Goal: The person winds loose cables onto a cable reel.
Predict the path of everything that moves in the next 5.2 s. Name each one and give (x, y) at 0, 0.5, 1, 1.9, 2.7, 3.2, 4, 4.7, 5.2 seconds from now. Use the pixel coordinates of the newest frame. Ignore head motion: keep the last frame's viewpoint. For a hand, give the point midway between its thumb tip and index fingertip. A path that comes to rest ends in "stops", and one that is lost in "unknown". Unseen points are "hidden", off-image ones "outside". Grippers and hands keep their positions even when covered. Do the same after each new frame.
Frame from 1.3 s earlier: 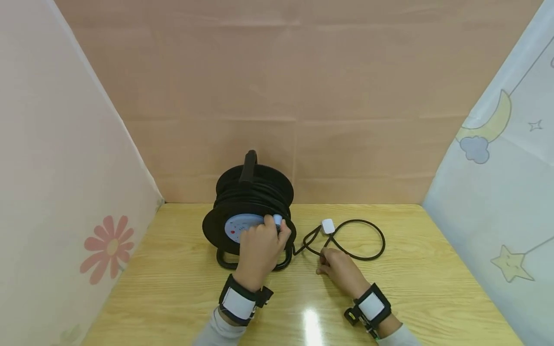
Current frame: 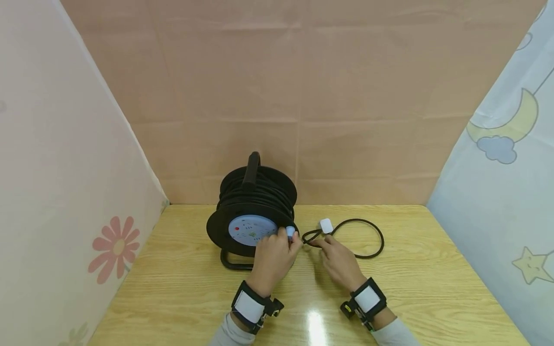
black cable with white plug: (334, 237) (334, 234) (330, 234) (337, 236) (343, 239) (350, 241) (356, 235) (353, 239) (351, 240)
left hand: (295, 244) (297, 247) (296, 250) (289, 263) (282, 266) (273, 269) (265, 270) (248, 268) (232, 263)
right hand: (320, 249) (315, 245) (314, 244) (333, 237) (332, 250) (342, 254) (354, 243) (350, 245) (350, 246)

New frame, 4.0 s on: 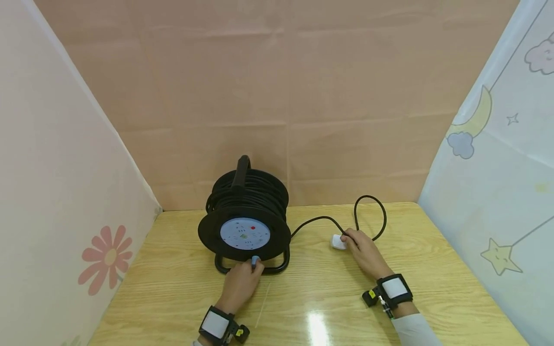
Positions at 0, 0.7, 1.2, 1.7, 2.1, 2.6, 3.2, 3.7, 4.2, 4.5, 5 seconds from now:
black cable with white plug: (350, 234) (347, 238) (344, 239) (342, 237) (338, 234) (337, 237) (335, 235) (334, 234) (330, 235) (330, 238) (327, 239)
left hand: (259, 273) (242, 272) (226, 267) (214, 259) (209, 251) (209, 242) (218, 234) (226, 230) (243, 227) (254, 228) (270, 231)
right hand: (348, 242) (344, 244) (344, 245) (341, 243) (337, 241) (337, 242) (336, 241) (335, 240) (328, 241) (326, 244) (323, 245)

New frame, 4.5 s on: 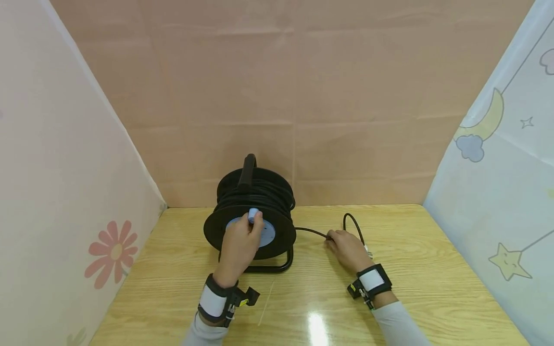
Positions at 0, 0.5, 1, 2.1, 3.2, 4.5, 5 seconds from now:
left hand: (260, 226) (276, 229) (279, 231) (292, 241) (292, 259) (270, 272) (262, 272)

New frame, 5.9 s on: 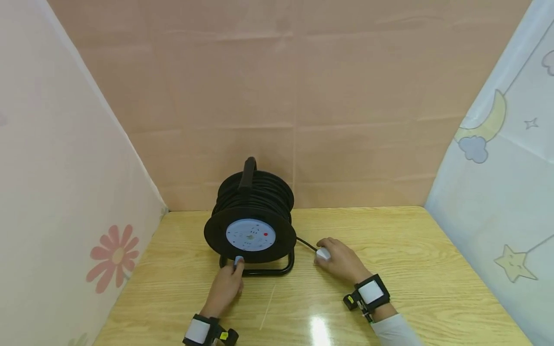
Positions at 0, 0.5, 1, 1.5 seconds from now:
black cable with white plug: (319, 252) (313, 251) (304, 250) (296, 252)
left hand: (245, 273) (234, 267) (224, 263) (217, 256)
right hand: (321, 256) (314, 254) (304, 254) (294, 259)

